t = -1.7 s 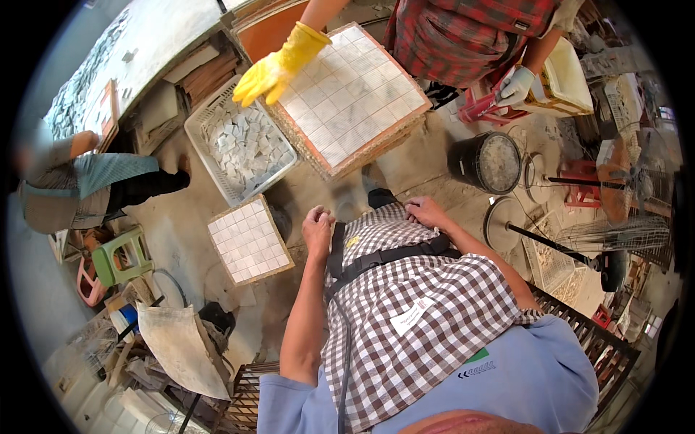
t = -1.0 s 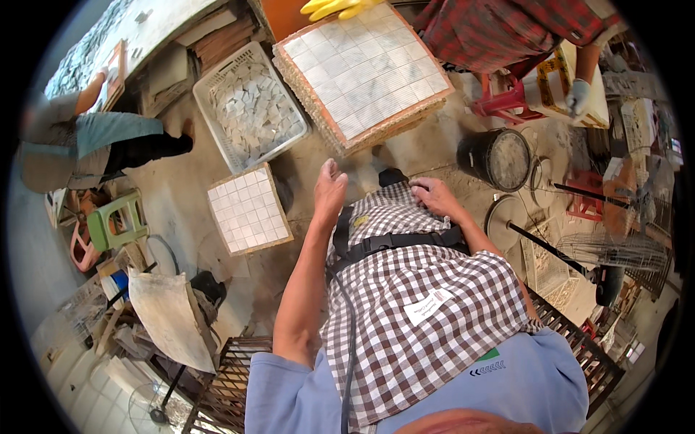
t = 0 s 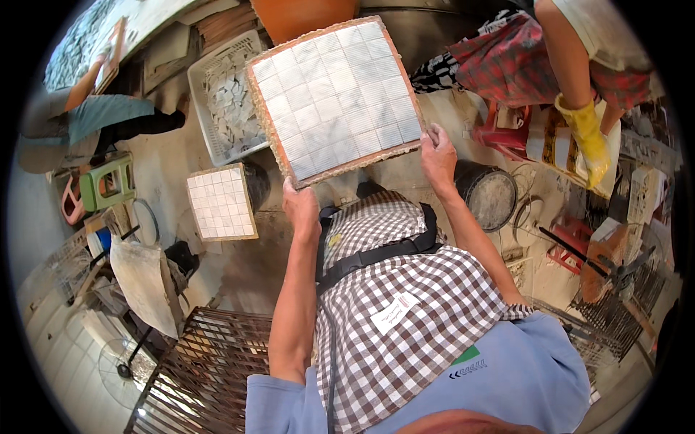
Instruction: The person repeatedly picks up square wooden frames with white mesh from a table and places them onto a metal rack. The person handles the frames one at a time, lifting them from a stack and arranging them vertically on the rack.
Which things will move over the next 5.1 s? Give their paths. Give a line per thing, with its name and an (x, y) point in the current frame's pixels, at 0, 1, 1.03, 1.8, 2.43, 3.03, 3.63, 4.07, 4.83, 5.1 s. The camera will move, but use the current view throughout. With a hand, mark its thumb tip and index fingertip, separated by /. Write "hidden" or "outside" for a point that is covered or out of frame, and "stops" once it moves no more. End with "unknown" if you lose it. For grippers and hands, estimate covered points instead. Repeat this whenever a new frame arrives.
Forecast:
square wooden frame with white mesh tiles: (335, 100) (338, 105) (338, 104) (369, 132) (400, 166) (503, 250) (535, 273) (560, 266) (570, 247) (570, 251)
left hand: (306, 191)/(289, 178) (263, 156)/(279, 159) (263, 155)/(279, 157) (262, 167)/(285, 175) (246, 209)/(282, 201) (449, 183)/(449, 191) (546, 198)/(527, 207) (585, 180)/(567, 192) (609, 178)/(597, 179) (589, 192)/(578, 196)
right hand: (426, 135)/(434, 124) (430, 95)/(412, 106) (430, 93)/(412, 104) (474, 184)/(454, 180) (485, 248)/(461, 254) (491, 339)/(483, 326) (506, 353)/(503, 340) (525, 348)/(523, 331) (549, 325)/(552, 314) (536, 329)/(536, 315)

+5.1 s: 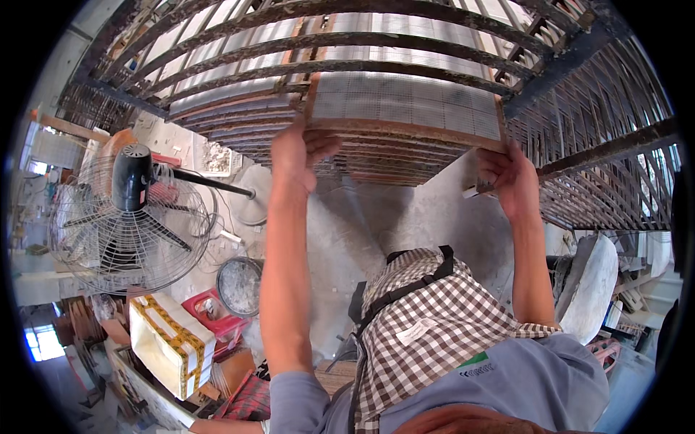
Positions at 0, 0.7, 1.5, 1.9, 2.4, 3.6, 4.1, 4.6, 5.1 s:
square wooden frame with white mesh tiles: (404, 89) (408, 57) (435, 36) stops
square wooden frame with white mesh tiles: outside outside outside outside outside outside outside (249, 320) (235, 320)
left hand: (297, 109)/(315, 112) (319, 80)/(329, 85) (364, 323)/(362, 319) (357, 337)/(361, 333) (365, 330)/(362, 329) (318, 327)/(304, 328) (318, 334)/(305, 334) (287, 334)/(295, 327) (270, 339)/(277, 325)
right hand: (514, 140)/(494, 137) (508, 118)/(495, 113) (386, 309)/(385, 302) (391, 318)/(393, 315) (401, 306)/(404, 301) (286, 225)/(282, 207) (305, 212)/(309, 210) (280, 218)/(290, 226) (273, 204)/(284, 217)

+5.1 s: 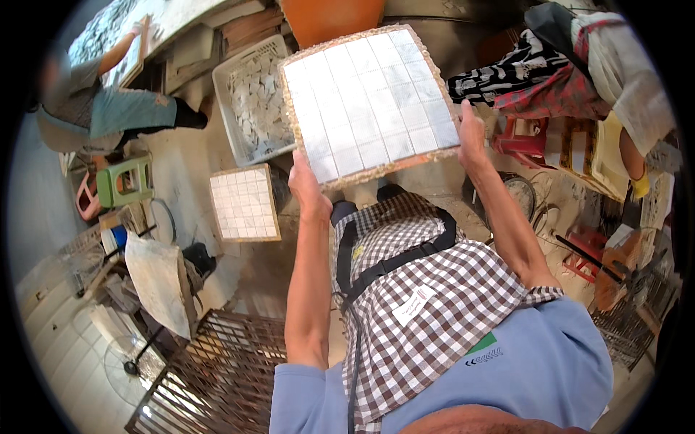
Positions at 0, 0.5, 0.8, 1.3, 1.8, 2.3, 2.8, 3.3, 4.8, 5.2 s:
square wooden frame with white mesh tiles: (369, 105) (446, 146) (526, 170) (572, 114) outside outside outside (572, 4) (580, 17) (576, 18)
left hand: (296, 152)/(312, 149) (325, 197)/(339, 199) (369, 185)/(378, 182) (283, 135)/(313, 130) outside outside unknown
right hand: (466, 101)/(449, 113) (511, 180)/(495, 186) (538, 208)/(522, 225) (554, 217)/(530, 222) (560, 127)/(536, 106) (554, 54)/(535, 45) (583, 41)/(569, 31) (616, 63)/(609, 54) (613, 49)/(602, 43) (609, 49)/(598, 45)

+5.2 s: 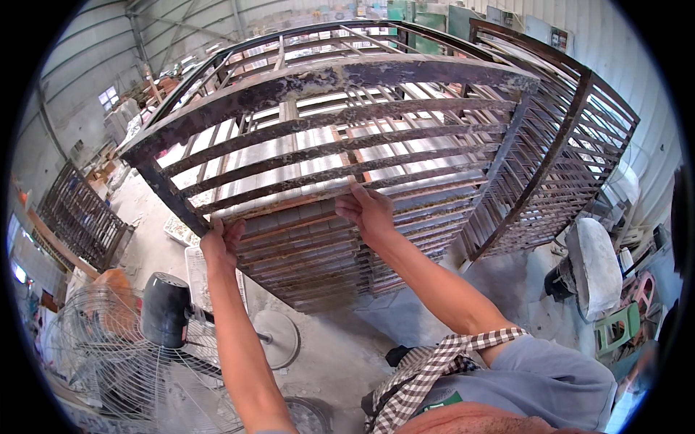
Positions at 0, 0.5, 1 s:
left hand: (218, 217)/(221, 216) (266, 277)/(278, 275) (417, 365)/(408, 370)
right hand: (356, 183)/(348, 192) (366, 195)/(354, 206) (420, 334)/(405, 332)

